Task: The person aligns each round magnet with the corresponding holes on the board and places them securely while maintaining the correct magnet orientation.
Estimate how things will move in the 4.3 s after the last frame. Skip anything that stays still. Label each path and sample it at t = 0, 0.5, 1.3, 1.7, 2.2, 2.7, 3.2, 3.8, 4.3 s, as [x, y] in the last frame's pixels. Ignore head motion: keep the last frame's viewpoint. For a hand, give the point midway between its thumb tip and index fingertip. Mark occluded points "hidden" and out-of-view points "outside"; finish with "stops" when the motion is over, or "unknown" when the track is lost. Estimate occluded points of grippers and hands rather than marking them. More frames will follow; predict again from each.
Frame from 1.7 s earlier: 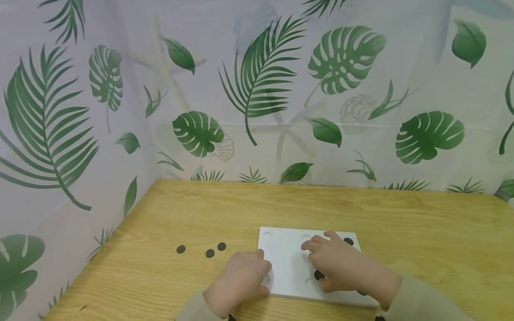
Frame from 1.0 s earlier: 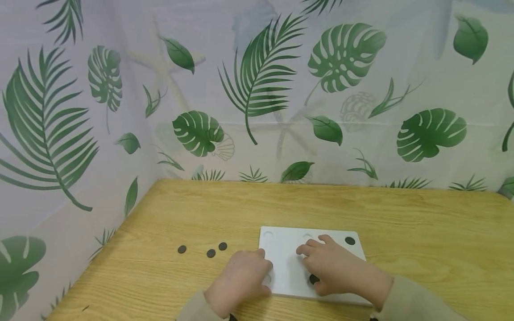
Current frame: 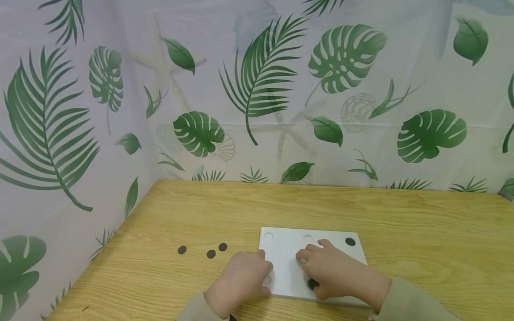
right hand: [318, 274] [319, 275] [324, 260] [328, 260] [338, 261] [350, 268] [347, 274] [349, 281] [350, 283]

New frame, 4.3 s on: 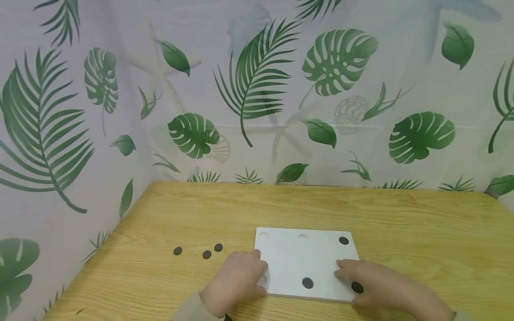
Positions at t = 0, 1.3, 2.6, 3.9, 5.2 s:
left hand: [269, 275] [248, 251] [234, 238] [230, 248] [224, 256]

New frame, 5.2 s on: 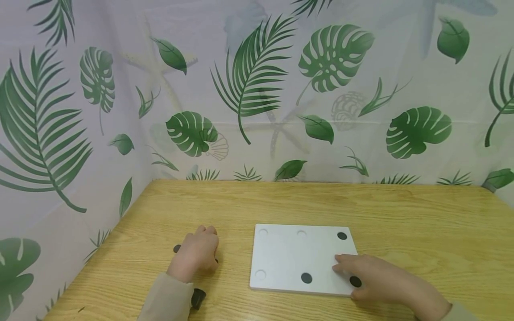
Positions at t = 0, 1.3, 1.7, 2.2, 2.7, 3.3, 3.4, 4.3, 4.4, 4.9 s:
round black magnet: hidden [223, 256] [231, 257] [245, 256] [262, 244] [277, 233] [279, 233] [297, 230] [298, 230] [302, 233]
left hand: [224, 253] [230, 251] [236, 253] [249, 251] [266, 241] [280, 231] [282, 230] [300, 227] [301, 226] [306, 226]

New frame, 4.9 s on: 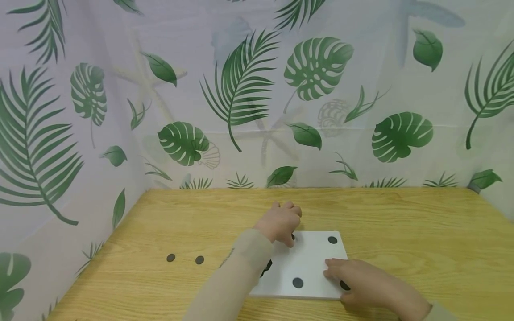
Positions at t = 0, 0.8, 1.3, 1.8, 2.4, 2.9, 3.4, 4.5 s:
left hand: [297, 230] [302, 231] [302, 231] [302, 231] [291, 235] [282, 247] [275, 253] [242, 256]

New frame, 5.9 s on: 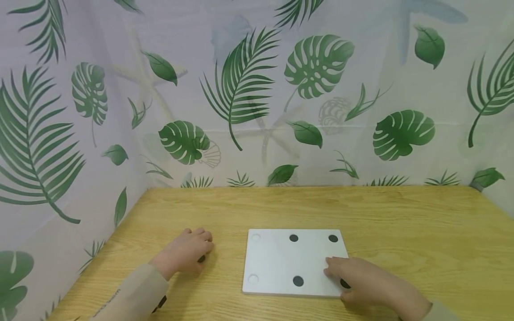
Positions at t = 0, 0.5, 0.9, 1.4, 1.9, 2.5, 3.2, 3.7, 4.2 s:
round black magnet: [202, 259] [200, 257] [201, 257] [200, 257] [199, 257] [200, 258] [214, 257] [222, 259] [233, 264]
left hand: [215, 251] [214, 251] [213, 249] [213, 249] [212, 248] [213, 249] [223, 250] [232, 251] [241, 254]

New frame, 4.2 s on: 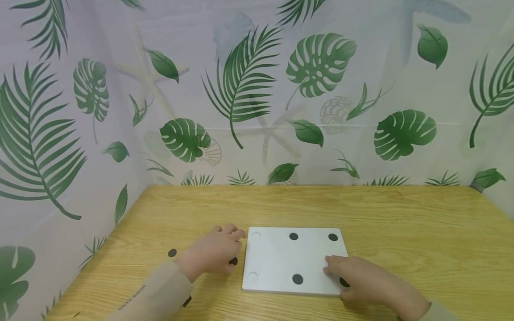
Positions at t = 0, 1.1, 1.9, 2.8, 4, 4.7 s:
round black magnet: [233, 261] [247, 264] [251, 274] stops
left hand: [241, 252] [252, 255] [256, 264] stops

